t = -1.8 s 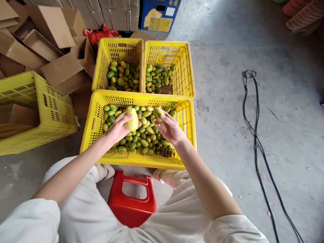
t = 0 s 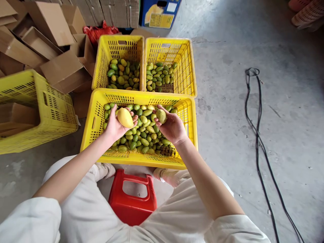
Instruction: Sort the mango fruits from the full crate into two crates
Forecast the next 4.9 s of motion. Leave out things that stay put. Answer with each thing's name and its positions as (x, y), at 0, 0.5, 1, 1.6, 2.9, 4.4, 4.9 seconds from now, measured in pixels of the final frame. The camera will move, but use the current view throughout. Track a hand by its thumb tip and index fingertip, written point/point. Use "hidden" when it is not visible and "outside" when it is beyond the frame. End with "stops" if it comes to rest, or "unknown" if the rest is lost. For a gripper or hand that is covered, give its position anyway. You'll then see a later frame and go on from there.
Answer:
large yellow mango: (125, 118) (130, 113) (124, 115) (130, 115) (133, 119) (128, 119) (127, 115)
small green mango: (161, 116) (163, 116) (166, 117) (165, 113) (160, 116) (164, 113) (168, 117)
left hand: (119, 100)/(125, 109) (128, 106)/(133, 104) (121, 98)/(124, 110) (125, 110)/(134, 104) (131, 106)/(133, 114) (124, 109)/(133, 108) (127, 108)/(129, 109)
right hand: (163, 111)/(159, 107) (167, 104)/(162, 113) (168, 101)/(160, 113) (164, 104)/(164, 111) (159, 112)/(161, 112) (167, 103)/(164, 106) (167, 104)/(166, 113)

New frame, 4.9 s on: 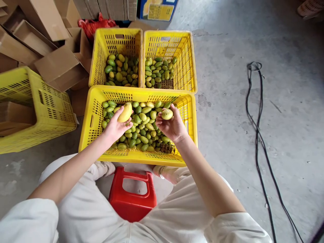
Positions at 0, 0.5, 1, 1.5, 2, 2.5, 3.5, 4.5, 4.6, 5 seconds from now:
large yellow mango: (125, 113) (132, 113) (123, 116) (128, 119) (130, 115) (130, 116) (121, 113) (134, 113) (133, 113) (124, 114)
small green mango: (167, 114) (160, 120) (157, 114) (159, 114) (165, 114) (161, 118) (165, 112) (161, 115) stops
left hand: (125, 105)/(127, 106) (128, 109)/(131, 107) (118, 99)/(125, 110) (127, 109)/(129, 112) (130, 109)/(129, 110) (129, 111)/(129, 109) (118, 101)/(124, 106) (126, 105)/(133, 106) (126, 103)/(133, 105) (118, 98)/(127, 108)
right hand: (166, 100)/(165, 110) (155, 114)/(159, 114) (156, 114)/(153, 107) (159, 111)/(157, 109) (165, 101)/(159, 113) (159, 110)/(159, 111) (165, 101)/(159, 113) (161, 103)/(158, 115) (160, 104)/(157, 115) (163, 103)/(159, 112)

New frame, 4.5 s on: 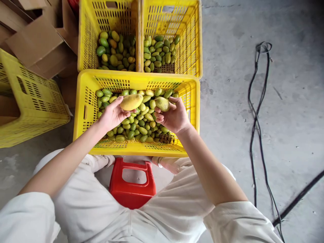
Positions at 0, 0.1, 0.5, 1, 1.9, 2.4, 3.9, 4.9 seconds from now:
large yellow mango: (131, 102) (130, 103) (120, 103) (125, 106) (127, 106) (121, 105) (119, 100) (117, 99)
left hand: (122, 92)/(130, 94) (122, 90)/(130, 93) (112, 83)/(123, 96) (120, 95)/(130, 96) (123, 96)/(131, 96) (121, 91)/(121, 96) (116, 86)/(117, 90) (113, 82)/(119, 88)
right hand: (163, 89)/(159, 104) (162, 90)/(158, 104) (165, 89)/(160, 100) (160, 96)/(152, 97) (160, 95)/(159, 93) (169, 86)/(160, 99) (161, 94)/(161, 98) (166, 90)/(162, 97)

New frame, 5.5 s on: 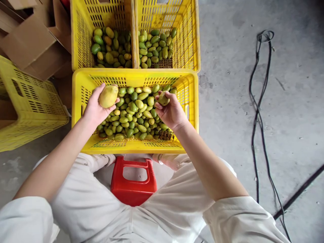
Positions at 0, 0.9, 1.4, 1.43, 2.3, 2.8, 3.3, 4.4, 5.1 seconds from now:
large yellow mango: (108, 96) (107, 91) (109, 93) (109, 94) (112, 91) (106, 94) (113, 101) (112, 97) (110, 97)
left hand: (104, 82)/(110, 82) (103, 79)/(107, 81) (108, 81)/(106, 82) (107, 80)/(106, 81) (104, 82)/(109, 79) (99, 78)/(106, 82) (111, 92)/(119, 94) (107, 84)/(115, 88) (110, 82)/(113, 87)
right hand: (165, 82)/(161, 93) (163, 87)/(160, 90) (165, 82)/(158, 89) (165, 82)/(158, 90) (158, 92)/(158, 91) (164, 94)/(161, 89) (160, 91)/(160, 94) (165, 87)/(166, 93) (158, 86)/(158, 95)

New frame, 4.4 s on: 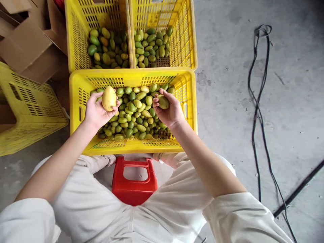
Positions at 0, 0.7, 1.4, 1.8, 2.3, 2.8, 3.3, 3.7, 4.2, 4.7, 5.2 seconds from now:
large yellow mango: (109, 99) (106, 98) (116, 101) (122, 105) (114, 108) (119, 105) (118, 100) (112, 102) (114, 99) (107, 104) (115, 104)
small green mango: (164, 102) (159, 103) (157, 100) (157, 100) (154, 99) (158, 99) (153, 101) (162, 96) (155, 98) (162, 98) (159, 103)
left hand: (104, 86)/(111, 89) (106, 84)/(109, 88) (114, 90)/(117, 93) (123, 97)/(121, 99) (117, 90)/(116, 100) (113, 92)/(122, 97) (113, 91)/(116, 94) (112, 86)/(117, 93) (111, 88)/(113, 94) (107, 89)/(109, 96) (114, 97)/(115, 97)
right hand: (161, 86)/(162, 93) (154, 86)/(155, 94) (154, 84)/(152, 94) (159, 86)/(153, 92) (155, 85)/(151, 93) (158, 80)/(153, 92) (153, 92)/(148, 87) (160, 79)/(157, 91) (153, 87)/(150, 90) (160, 90)/(162, 94) (152, 88)/(155, 98)

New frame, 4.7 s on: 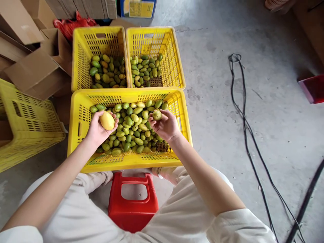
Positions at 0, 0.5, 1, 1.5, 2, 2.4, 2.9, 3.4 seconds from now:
large yellow mango: (107, 121) (114, 120) (102, 117) (105, 113) (101, 109) (93, 117) (91, 117) (90, 117)
small green mango: (157, 115) (154, 120) (158, 113) (156, 112) (155, 111) (159, 119) (155, 138) hidden
left hand: (107, 108)/(109, 113) (113, 114)/(115, 114) (100, 101)/(106, 109) (102, 106)/(106, 104) (91, 100)/(94, 101) (90, 107)/(96, 107) (87, 109)/(92, 109) (85, 108)/(90, 109)
right hand: (155, 108)/(157, 111) (148, 107)/(151, 115) (153, 105)/(155, 110) (156, 107)/(156, 106) (154, 105)/(155, 103) (155, 110)/(160, 112) (150, 127)/(154, 128) unknown

